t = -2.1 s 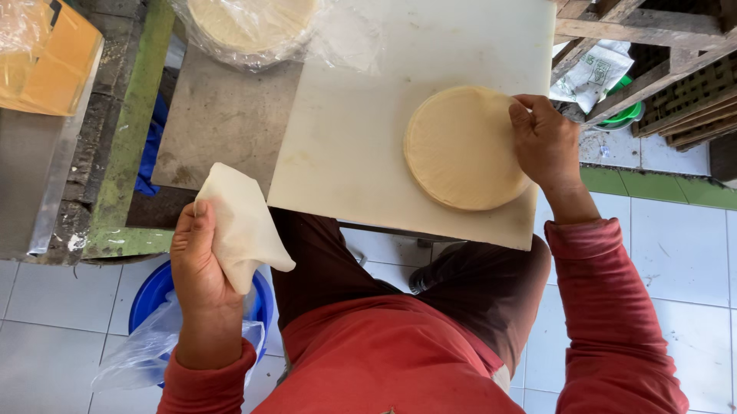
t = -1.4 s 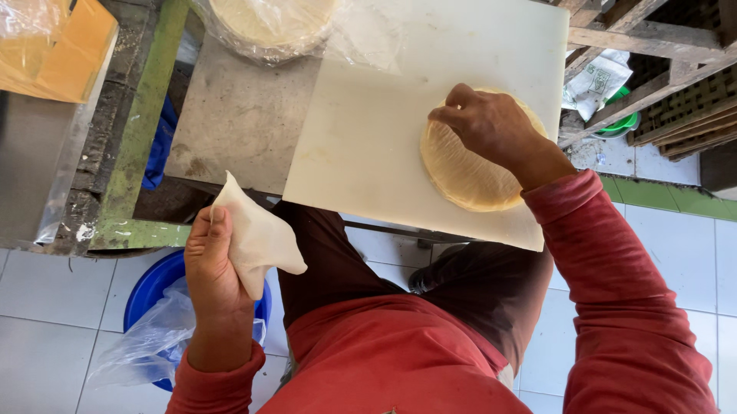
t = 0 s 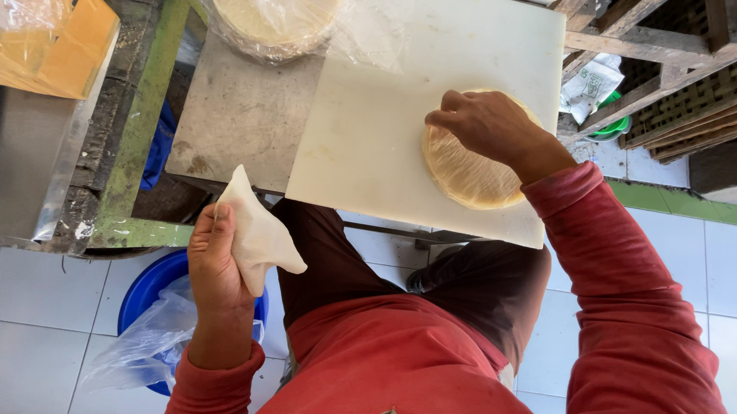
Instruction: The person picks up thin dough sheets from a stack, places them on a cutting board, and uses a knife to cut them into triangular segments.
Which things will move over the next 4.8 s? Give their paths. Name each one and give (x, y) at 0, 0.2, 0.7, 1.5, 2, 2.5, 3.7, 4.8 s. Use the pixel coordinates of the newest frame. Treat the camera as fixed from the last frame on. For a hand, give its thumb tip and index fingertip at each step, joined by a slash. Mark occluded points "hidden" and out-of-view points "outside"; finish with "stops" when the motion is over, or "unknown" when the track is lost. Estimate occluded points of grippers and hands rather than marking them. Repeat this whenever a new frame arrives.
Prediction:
single thin dough sheet: (258, 233) (259, 233) (257, 235) (261, 236) (388, 234) (449, 233) (445, 181) (480, 171)
left hand: (220, 210)/(233, 212) (220, 211)/(234, 213) (219, 213)/(232, 214) (222, 219)/(235, 222) (406, 281)/(407, 252) (412, 212)/(423, 206) (408, 140)/(410, 135) (487, 120)/(489, 106)
right hand: (451, 122)/(431, 120) (451, 125)/(433, 120) (449, 127)/(434, 123) (431, 132)/(423, 117) (415, 224)/(374, 229) (481, 225)/(446, 206) (499, 182)/(486, 175) (493, 186)/(483, 177)

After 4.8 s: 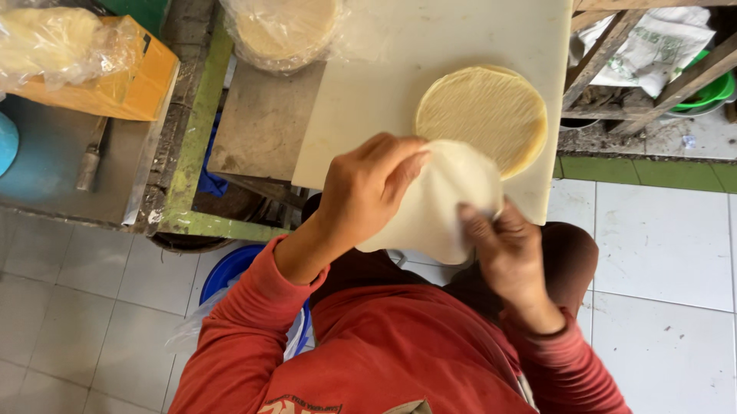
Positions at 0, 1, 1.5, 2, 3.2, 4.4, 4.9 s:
single thin dough sheet: (440, 201) (468, 135) (469, 135) (466, 133) (466, 147) hidden hidden
kitchen knife: (94, 149) (94, 149) hidden hidden hidden (84, 200) (208, 207)
left hand: (422, 158)/(419, 146) (433, 119)/(423, 83) (418, 137)/(421, 88) (415, 136)/(416, 95) (444, 173)/(426, 138) (88, 232)/(73, 233) unknown
right hand: (467, 212)/(461, 203) (526, 116)/(538, 99) (517, 146)/(540, 101) (512, 144)/(532, 102) (487, 141)/(500, 105) (538, 237)/(544, 226) (577, 264)/(601, 256)

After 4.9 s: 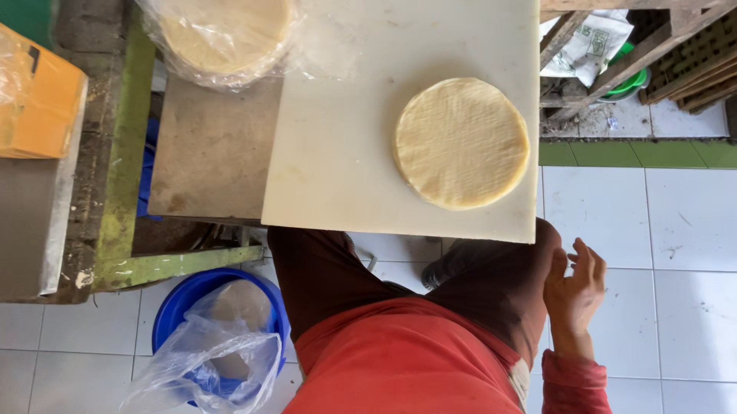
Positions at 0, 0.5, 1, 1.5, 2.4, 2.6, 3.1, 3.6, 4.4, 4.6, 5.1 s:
stack of round dough sheets: (462, 144) (462, 144) (462, 144) (462, 144) (462, 144) (481, 170) (480, 173) (491, 182) (437, 170) (440, 169) (448, 166)
kitchen knife: (191, 202) (518, 207) (561, 64) (480, 70) (489, 68) stops
right hand: (557, 248)/(575, 240) (472, 262)/(456, 239) (548, 104)/(572, 101) (497, 96)/(513, 74) (493, 134)/(513, 114) (493, 135)/(509, 119) (489, 130)/(502, 125) (515, 159)/(516, 141) (460, 123)/(470, 127) (462, 120)/(473, 116) (482, 162)/(501, 121)

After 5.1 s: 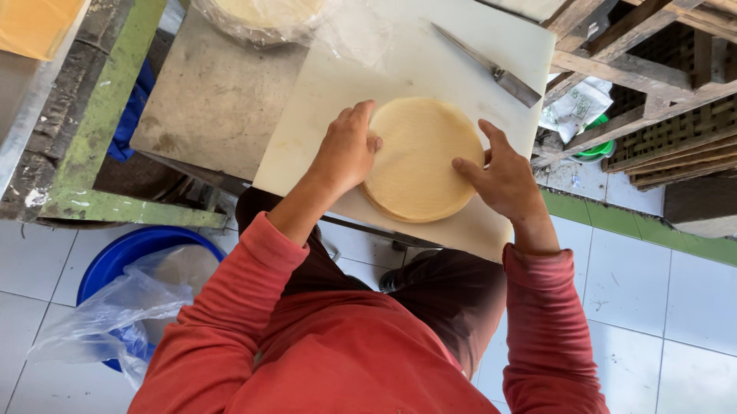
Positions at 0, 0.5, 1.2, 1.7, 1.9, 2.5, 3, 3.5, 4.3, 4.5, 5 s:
stack of round dough sheets: (423, 159) (426, 149) (438, 169) stops
kitchen knife: (488, 67) (488, 67) (488, 67) (488, 67) (488, 67) (491, 53) (562, 87) (481, 169) (456, 169) (454, 188) (442, 248)
left hand: (378, 138)/(370, 101) (377, 139)/(370, 106) (399, 147)/(398, 107) (413, 173)/(420, 135) (414, 169)/(422, 131) (402, 170)/(410, 131) (391, 153)/(405, 124) (391, 163)/(414, 136) (420, 152)/(453, 121) stops
right hand: (458, 162)/(486, 123) (469, 153)/(494, 120) (447, 171)/(471, 134) (444, 180)/(461, 141) (458, 173)/(478, 136) (509, 92)/(521, 62) (543, 134)/(560, 111) (461, 219)/(492, 188) (433, 218)/(463, 185) (432, 241)/(463, 206) (427, 313)/(453, 278)

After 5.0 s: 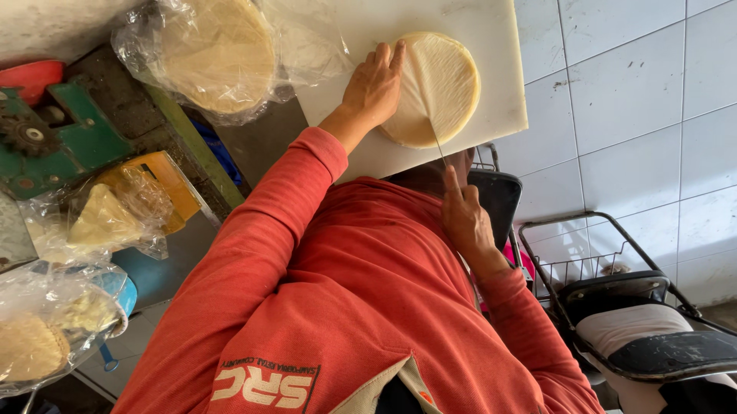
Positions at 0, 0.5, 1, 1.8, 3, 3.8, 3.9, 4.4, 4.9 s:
kitchen knife: (439, 147) (447, 165) (418, 93) (411, 72) (417, 79) (412, 74) (410, 72) (415, 76) (420, 88)
left hand: (388, 83)/(397, 40) (393, 80)/(399, 39) (393, 80)/(397, 38) (384, 88)/(398, 40) (424, 109)/(421, 50) (419, 105)/(417, 55) (418, 103)/(416, 53) (430, 114)/(423, 60) (424, 102)/(427, 54)
right hand: (446, 198)/(452, 167) (456, 217)/(463, 185) (424, 143)/(430, 107) (414, 125)/(419, 86) (413, 132)/(433, 133) (414, 131)/(432, 132) (413, 129)/(431, 128) (421, 146)/(426, 143) (431, 147)/(431, 105)

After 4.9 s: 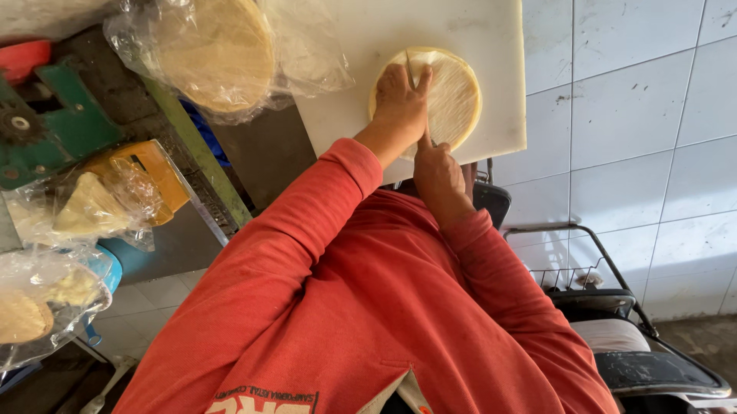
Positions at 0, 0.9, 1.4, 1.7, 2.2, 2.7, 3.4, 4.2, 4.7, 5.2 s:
kitchen knife: (417, 98) (414, 92) (414, 94) (414, 91) (414, 103) (422, 99) (428, 123) (432, 119) (434, 114) (439, 140)
left hand: (420, 109)/(426, 61) (410, 134)/(411, 92) (412, 122)/(404, 75) (412, 119)/(402, 74) (405, 114)/(403, 70) (427, 128)/(434, 80) (419, 126)/(427, 78) (415, 131)/(417, 102) (419, 131)/(419, 104) (431, 144)/(427, 113)
right hand: (426, 156)/(428, 114) (418, 146)/(426, 106) (424, 153)/(426, 110) (425, 157)/(426, 113) (426, 158)/(429, 117) (425, 159)/(437, 150) (430, 157)/(442, 154) (435, 157)/(447, 159) (437, 158)/(447, 157) (446, 184)/(458, 181)

